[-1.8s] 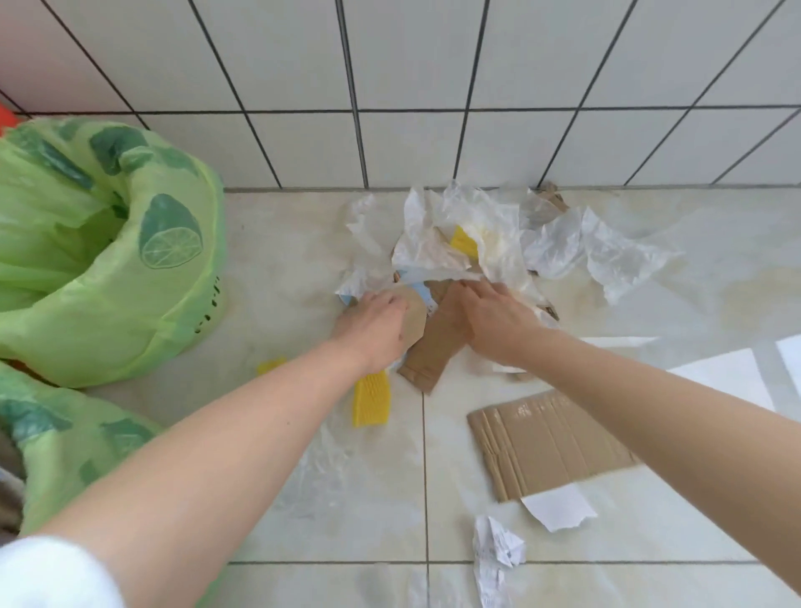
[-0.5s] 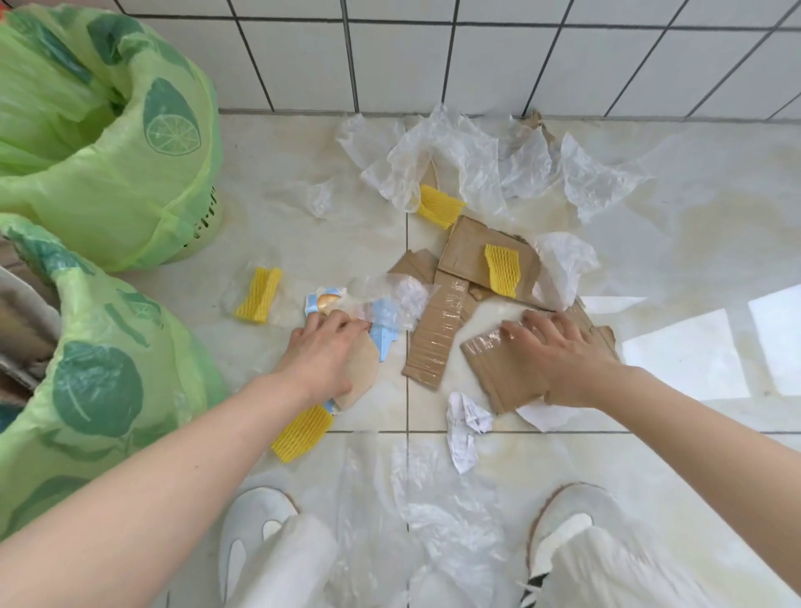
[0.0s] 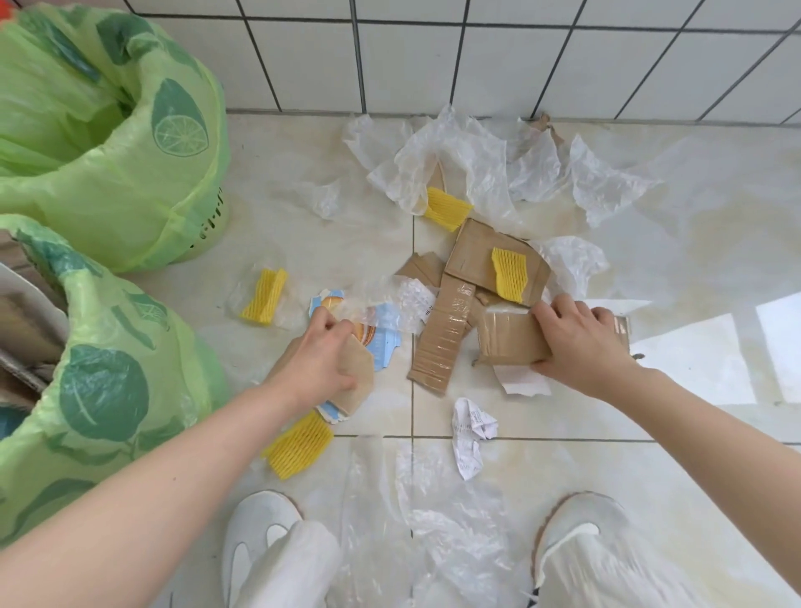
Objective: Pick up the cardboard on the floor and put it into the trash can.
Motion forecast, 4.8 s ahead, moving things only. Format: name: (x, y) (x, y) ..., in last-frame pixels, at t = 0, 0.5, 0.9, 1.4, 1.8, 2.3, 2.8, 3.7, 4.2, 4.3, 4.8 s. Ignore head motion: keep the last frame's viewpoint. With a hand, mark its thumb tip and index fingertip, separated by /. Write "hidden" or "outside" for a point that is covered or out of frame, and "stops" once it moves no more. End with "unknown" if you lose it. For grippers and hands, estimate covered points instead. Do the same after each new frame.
rounded tan cardboard piece: (354, 376) (349, 391) (337, 407) (345, 389) (341, 386) (322, 366) (248, 334) outside outside outside outside
rectangular corrugated cardboard: (538, 338) (505, 338) (528, 387) (513, 386) (514, 386) (508, 352) (368, 301) outside outside outside outside
left hand: (353, 380)/(350, 344) (370, 376)/(355, 357) (342, 423)/(330, 395) (356, 391)/(325, 356) (352, 383)/(325, 345) (330, 360)/(300, 333) (217, 318)/(205, 309) outside outside outside outside
right hand: (534, 366)/(540, 318) (477, 337)/(506, 315) (511, 401)/(520, 358) (507, 394)/(502, 343) (510, 390)/(509, 348) (519, 339)/(520, 321) (372, 288)/(348, 204) outside outside outside outside

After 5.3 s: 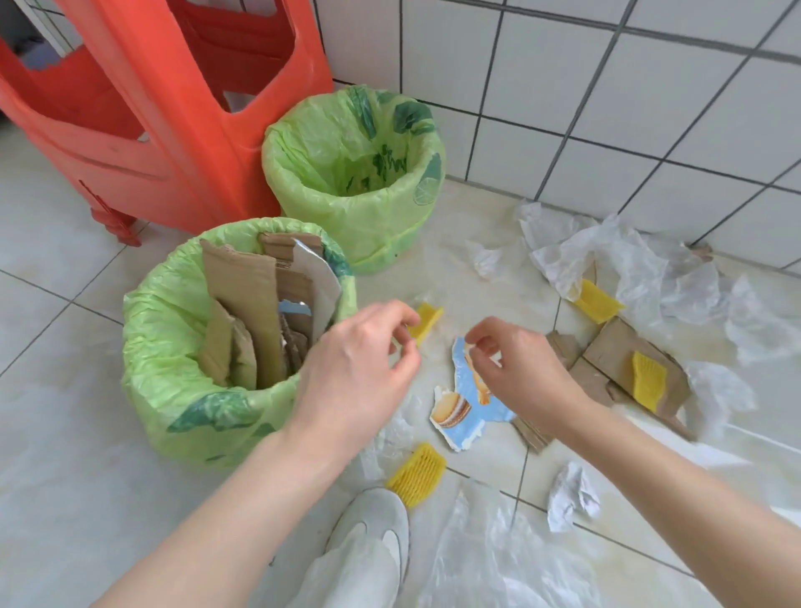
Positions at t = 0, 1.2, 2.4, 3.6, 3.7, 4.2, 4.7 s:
blue printed carton piece: (468, 399) (468, 399) (495, 365) (481, 439) (478, 438) (475, 444) (510, 386)
narrow taped cardboard strip: (569, 395) (569, 395) (640, 384) (558, 495) (543, 489) (540, 486) (643, 395)
crumpled white paper: (572, 495) (572, 495) (572, 495) hidden hidden (560, 525) (611, 406)
left hand: (407, 338)/(418, 324) (454, 428)/(463, 402) (495, 391)/(487, 384) (477, 432)/(476, 418) (478, 433)/(476, 416) (473, 433)/(475, 414) (514, 383)/(517, 375)
right hand: (478, 347)/(468, 341) (595, 418)/(559, 368) (657, 428)/(675, 403) (581, 492)/(575, 472) (569, 508)/(567, 464) (576, 506)/(581, 476) (630, 412)/(629, 406)

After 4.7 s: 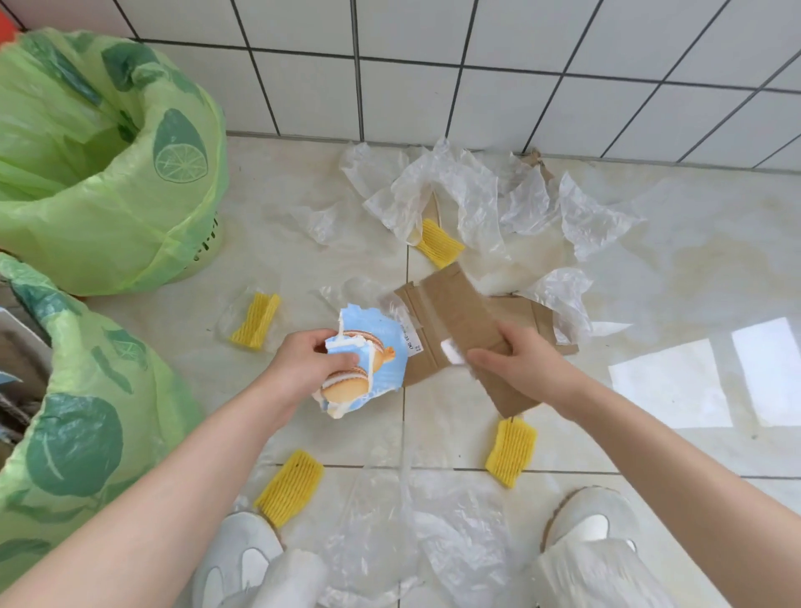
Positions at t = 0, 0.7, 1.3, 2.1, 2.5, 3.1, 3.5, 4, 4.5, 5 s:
blue printed carton piece: (365, 359) (415, 319) (431, 328) (218, 301) outside outside outside outside outside outside
narrow taped cardboard strip: (476, 332) (526, 287) (497, 329) (401, 273) (184, 257) outside outside outside outside outside
wide flat cardboard panel: (526, 323) (526, 323) (524, 355) (357, 331) (61, 331) outside outside outside outside outside
cardboard piece with white label: (419, 332) (419, 332) (422, 260) outside hidden outside outside outside outside outside
crumpled white paper: (452, 352) (526, 310) (520, 354) (372, 298) (115, 289) outside outside hidden hidden hidden
left hand: (356, 361)/(359, 350) (401, 322)/(391, 324) (424, 335)/(423, 318) (214, 309)/(77, 186) outside outside outside outside outside outside
right hand: (469, 353)/(470, 346) (546, 312)/(550, 311) (524, 355)/(528, 348) (398, 281)/(389, 232) (161, 267)/(124, 236) outside outside outside outside outside

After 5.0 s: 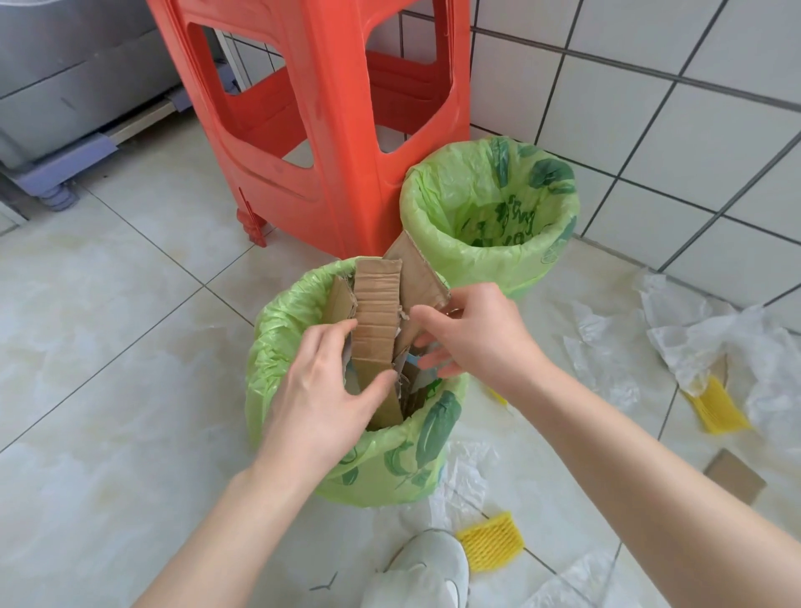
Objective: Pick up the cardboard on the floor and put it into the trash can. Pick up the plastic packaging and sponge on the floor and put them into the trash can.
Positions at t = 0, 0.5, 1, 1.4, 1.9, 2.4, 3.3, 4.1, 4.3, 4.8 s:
blue printed carton piece: (345, 357) (336, 368) (327, 379) (327, 379) hidden hidden hidden hidden hidden hidden
wide flat cardboard panel: (419, 282) (413, 307) (399, 314) stops
small cardboard rectangle: (733, 478) (733, 478) (733, 478) (733, 478) (733, 478) (736, 482) outside outside outside outside
flattened beige paper cup: hidden hidden hidden hidden (762, 373) (747, 363) (678, 362) (653, 389) (656, 360) (668, 308)
large clear plastic bag: (723, 349) (723, 349) (723, 349) (723, 349) (723, 349) (723, 349) (773, 360) (754, 444) (761, 445) (768, 453)
left hand: (392, 367)/(357, 311) (388, 377)/(370, 319) (517, 387)/(522, 364) (626, 479)/(637, 473) (675, 442)/(690, 442) (727, 394)/(740, 373) (665, 365)/(662, 335) (662, 372)/(662, 362) (670, 345)/(668, 336) (674, 292)/(663, 294)
right hand: (413, 308)/(420, 327) (416, 322)/(432, 348) (623, 396)/(610, 405) (740, 536)/(725, 538) (784, 491)/(771, 470) (711, 492)/(736, 451) (795, 415)/(788, 420) outside outside outside

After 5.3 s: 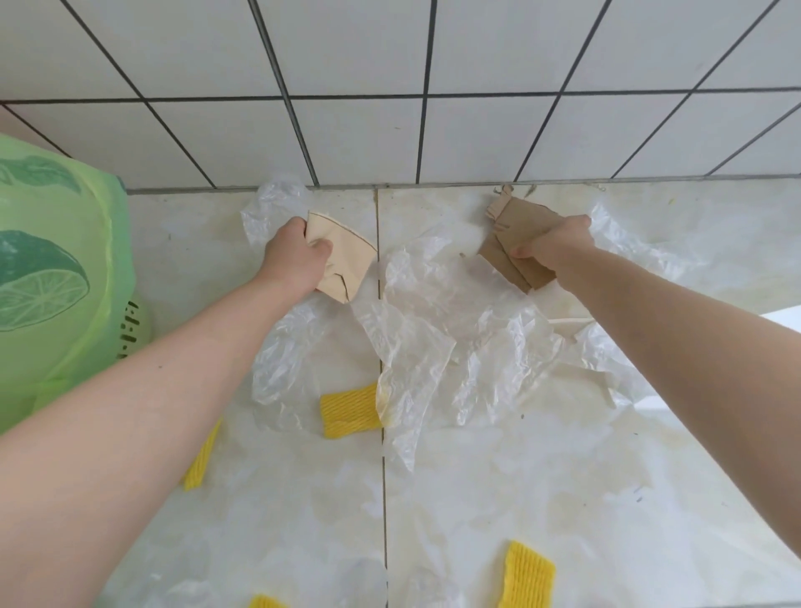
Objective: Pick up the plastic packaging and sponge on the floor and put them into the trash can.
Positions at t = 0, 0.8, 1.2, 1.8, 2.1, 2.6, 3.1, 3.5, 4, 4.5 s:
small cardboard rectangle: (526, 251) (328, 365) outside outside outside outside stops
flattened beige paper cup: (339, 257) (131, 480) hidden outside outside outside stops
torn corrugated cardboard piece: (516, 236) (266, 404) outside outside outside outside stops
yellow mesh sponge: (265, 602) (265, 602) (265, 602) (265, 602) (265, 602) (265, 602) (265, 602) (265, 602) (265, 602) (285, 607)
yellow mesh sponge: (527, 577) (527, 577) (527, 577) (527, 577) (527, 577) (527, 577) (527, 577) (527, 577) (527, 577) (530, 518)
left hand: (323, 238)/(318, 238) (84, 477)/(84, 437) unknown
right hand: (508, 246)/(565, 229) (300, 391)/(310, 379) outside unknown

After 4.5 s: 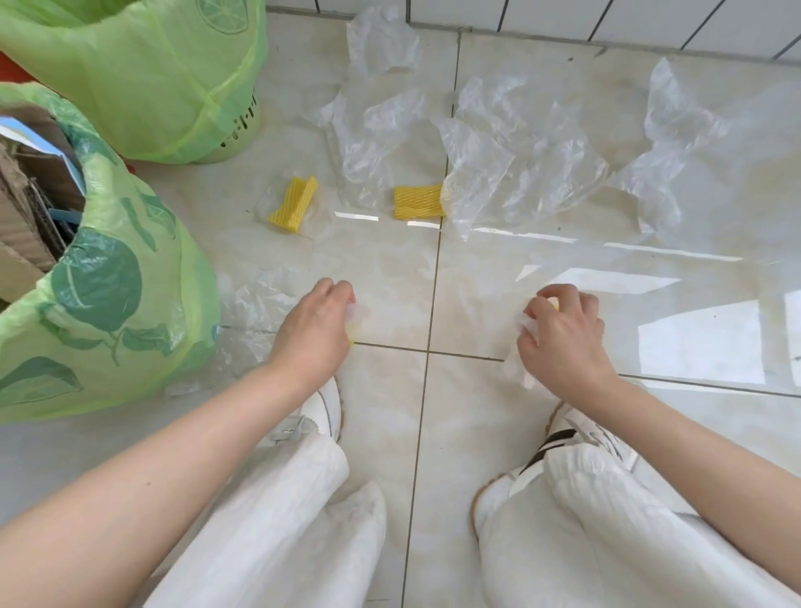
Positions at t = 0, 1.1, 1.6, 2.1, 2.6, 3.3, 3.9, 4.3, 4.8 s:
yellow mesh sponge: (349, 333) (271, 310) (282, 327) (342, 289) (303, 224) (349, 198) (335, 206) (318, 214) (334, 225)
yellow mesh sponge: (551, 305) (439, 283) hidden hidden hidden hidden hidden hidden hidden
yellow mesh sponge: (418, 202) (418, 202) (416, 200) (415, 237) (443, 214) (482, 155) (474, 179) (519, 213) (480, 248)
yellow sponge in clear wrapper: (293, 203) (293, 203) (293, 203) (293, 203) (293, 203) (340, 183) (337, 201) (321, 210) (334, 224)
clear plastic film: (353, 313) (273, 312) (277, 319) (338, 281) (304, 213) (345, 193) (330, 201) (312, 211) (331, 225)
crinkled clear plastic film: (521, 357) (439, 311) (422, 256) (426, 258) (450, 234) (473, 181) (482, 183) (526, 217) (484, 258)
crumpled clear plastic wrapper: (254, 320) (270, 299) (252, 293) (275, 242) (318, 231) (322, 239) (331, 251) (311, 267) (328, 260)
large clear plastic bag: (517, 157) (517, 157) (517, 157) (517, 157) (517, 157) (520, 134) (509, 139) stops
left hand: (326, 315)/(347, 304) (254, 323)/(258, 296) (280, 339)/(260, 301) (333, 287)/(331, 271) (306, 220)/(301, 196) (353, 194)/(345, 172) (350, 198)/(325, 207) (330, 225)/(314, 216) (338, 226)/(327, 173)
right hand: (534, 335)/(531, 319) (446, 305)/(423, 274) (442, 239)/(410, 184) (443, 238)/(428, 218) (450, 231)/(448, 209) (463, 173)/(495, 144) (454, 185)/(489, 192) (518, 223)/(524, 222) (480, 259)/(477, 227)

